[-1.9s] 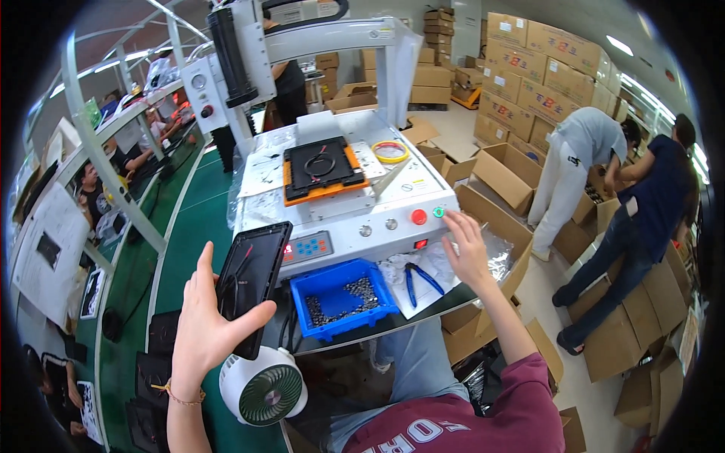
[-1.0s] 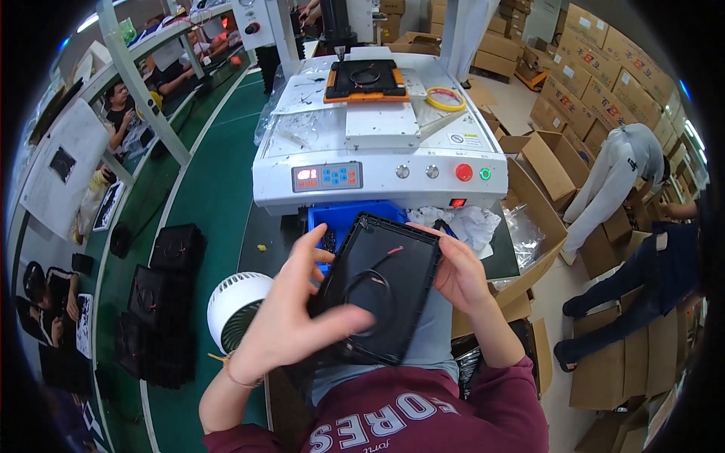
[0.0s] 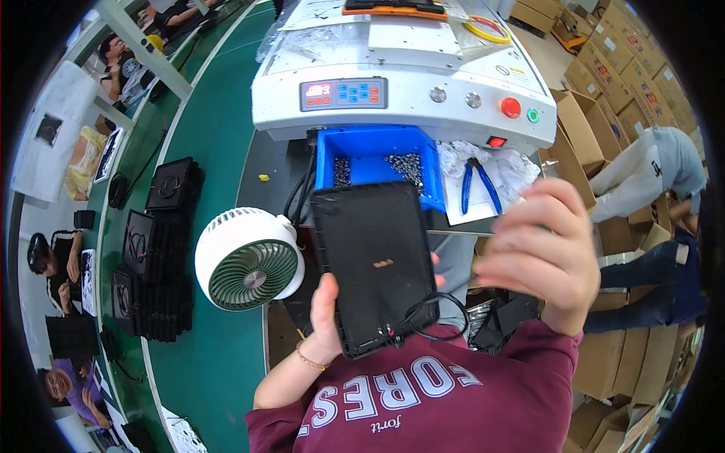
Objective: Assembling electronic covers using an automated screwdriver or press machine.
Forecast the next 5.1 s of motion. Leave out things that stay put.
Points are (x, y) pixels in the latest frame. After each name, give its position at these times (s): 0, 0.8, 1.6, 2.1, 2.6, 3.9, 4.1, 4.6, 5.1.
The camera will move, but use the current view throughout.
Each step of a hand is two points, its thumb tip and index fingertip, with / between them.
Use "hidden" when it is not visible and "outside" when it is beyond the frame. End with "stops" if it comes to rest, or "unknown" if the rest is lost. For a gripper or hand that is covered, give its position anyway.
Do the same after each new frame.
black plastic cover with cable: (376, 267) (307, 221) (316, 235) (313, 255) (182, 326) hidden hidden hidden hidden
left hand: (327, 253)/(420, 238) (252, 242)/(326, 164) (275, 271)/(322, 179) (267, 318)/(319, 193) (148, 372)/(150, 289) (181, 432)/(188, 422) (143, 358)/(158, 358) (80, 238)/(96, 244) (81, 248)/(93, 250)
right hand: (490, 281)/(499, 263) (400, 303)/(398, 295) (387, 296)/(392, 292) (380, 297)/(377, 288) (398, 291)/(359, 264) (353, 297)/(348, 298) (364, 293)/(358, 295) (275, 158)/(246, 118) (195, 200)/(181, 149)

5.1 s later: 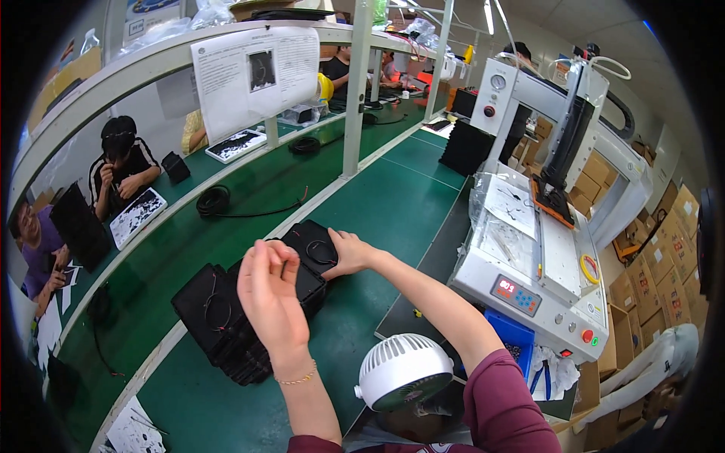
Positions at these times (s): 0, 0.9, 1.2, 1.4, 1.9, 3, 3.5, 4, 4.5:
black plastic cover with cable: (553, 199) (553, 199) (553, 199) (553, 199) (553, 199) (553, 199) (553, 199) (546, 239) (531, 196)
black plastic cover with cable: (314, 247) (449, 286) (500, 339) (507, 338) (497, 316) (598, 322) (630, 344) (624, 329) (585, 246)
left hand: (255, 244)/(273, 264) (431, 277)/(424, 250) (478, 330)/(468, 289) (487, 345)/(477, 298) (469, 317)/(456, 287) (534, 193)/(518, 201) (544, 208)/(527, 203) (568, 249)/(535, 201) (566, 206)/(519, 171)
right hand: (325, 278)/(335, 224) (485, 300)/(492, 251) (496, 328)/(488, 297) (498, 334)/(496, 312) (487, 356)/(520, 276) (569, 363)/(602, 299) (605, 377)/(637, 327) (603, 355)/(628, 312) (560, 251)/(591, 232)

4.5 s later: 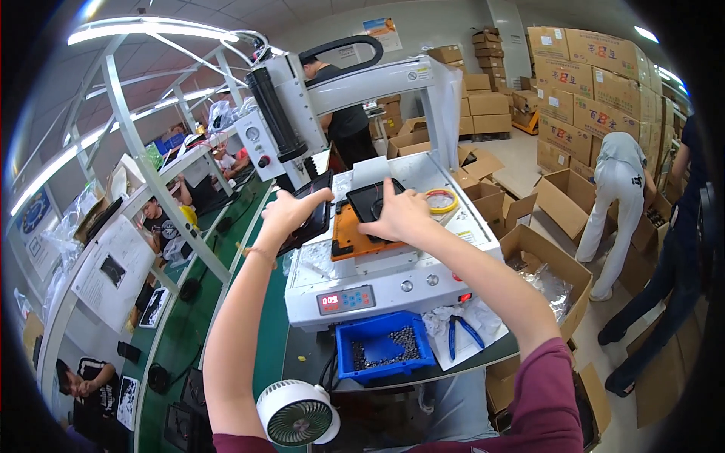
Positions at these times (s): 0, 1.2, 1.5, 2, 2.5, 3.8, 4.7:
black plastic cover with cable: (306, 212) (287, 346) (328, 370) (379, 391) (377, 414) (325, 390) (327, 393)
black plastic cover with cable: (378, 206) (357, 217) stops
left hand: (327, 197)/(285, 202) (290, 363)/(263, 303) (341, 400)/(297, 324) (380, 410)/(341, 340) (327, 398)/(408, 390) (305, 404)/(337, 350) (308, 408)/(330, 352)
right hand: (362, 231)/(393, 180) (472, 290)/(481, 267) (468, 296)/(476, 274) (435, 346)/(408, 350) (433, 357)/(415, 348) (395, 437)/(391, 431) (385, 427)/(376, 419)

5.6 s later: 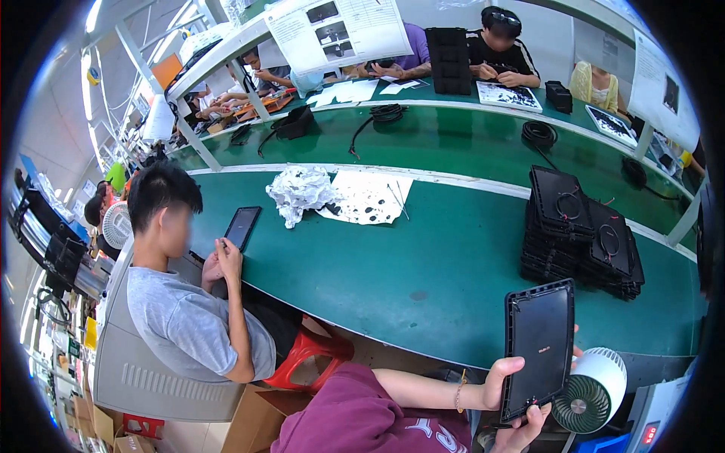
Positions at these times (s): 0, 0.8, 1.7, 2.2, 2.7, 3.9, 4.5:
black plastic cover with cable: (538, 349) (334, 268) (331, 256) (331, 256) (331, 256) (331, 256) hidden
black plastic cover with cable: (627, 259) (627, 259) (627, 259) (623, 250) (627, 251) (667, 386) outside
left hand: (519, 360)/(572, 325) (292, 246)/(332, 254) (434, 200)/(443, 211) (622, 290)/(622, 287) (630, 284)/(630, 273) (624, 412)/(636, 400) outside/(632, 419)
right hand: (530, 410)/(531, 387) (534, 388)/(506, 396) (524, 424)/(501, 417) (519, 450)/(508, 441) (529, 431)/(514, 428) outside unknown

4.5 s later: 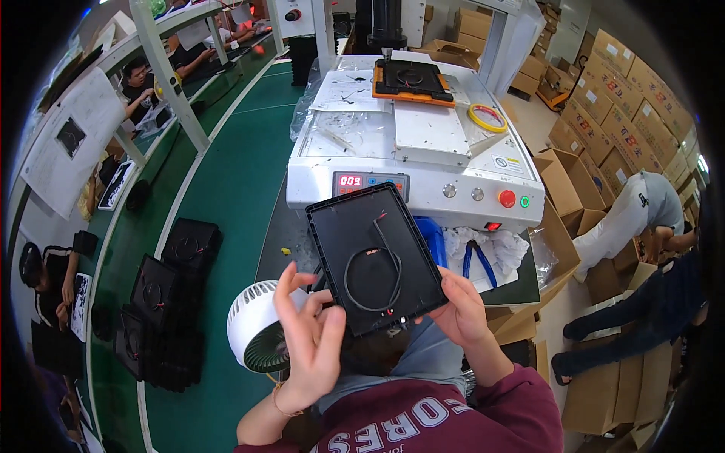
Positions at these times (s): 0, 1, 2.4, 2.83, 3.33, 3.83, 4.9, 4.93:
black plastic cover with cable: (411, 79) (411, 79) (419, 104) (358, 74) (230, 177) (242, 231) hidden hidden
black plastic cover with cable: (375, 259) (379, 285) (577, 204) (455, 97) (415, 103) (412, 97) stops
left hand: (345, 314)/(297, 264) (346, 292)/(351, 264) (445, 111)/(386, 75) (390, 74)/(316, 62) (261, 187)/(196, 137) (269, 246)/(208, 169) (393, 366)/(315, 279) (391, 368)/(309, 283)
right hand: (446, 277)/(414, 268) (410, 282)/(427, 229) (546, 231)/(582, 163) (413, 112)/(457, 68) (377, 105)/(416, 76) (515, 163)/(517, 158) (418, 239)/(406, 234) (419, 237)/(409, 230)

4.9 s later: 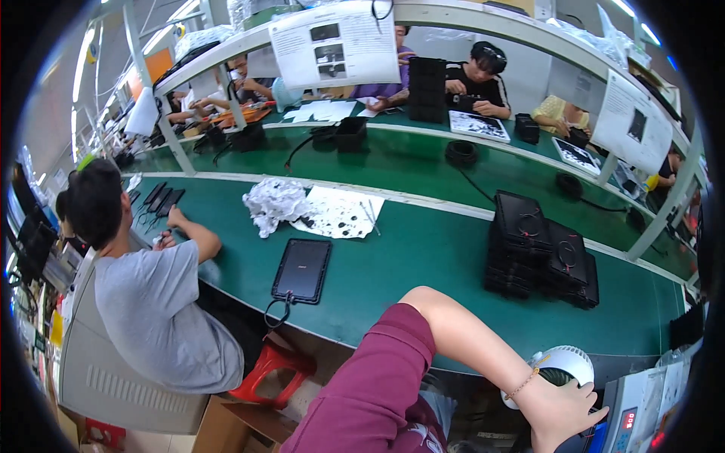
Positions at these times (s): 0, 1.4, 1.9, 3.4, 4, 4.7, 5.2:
black plastic cover with cable: hidden outside outside (574, 415) (567, 417) (405, 285) (305, 277)
left hand: outside/(602, 412) (550, 424)/outside (565, 424)/outside (560, 406)/(588, 406) (553, 398)/(579, 408) (357, 259)/(391, 262) (255, 249)/(283, 263)
right hand: outside outside outside outside outside outside/(502, 427) (492, 441)/(489, 424)

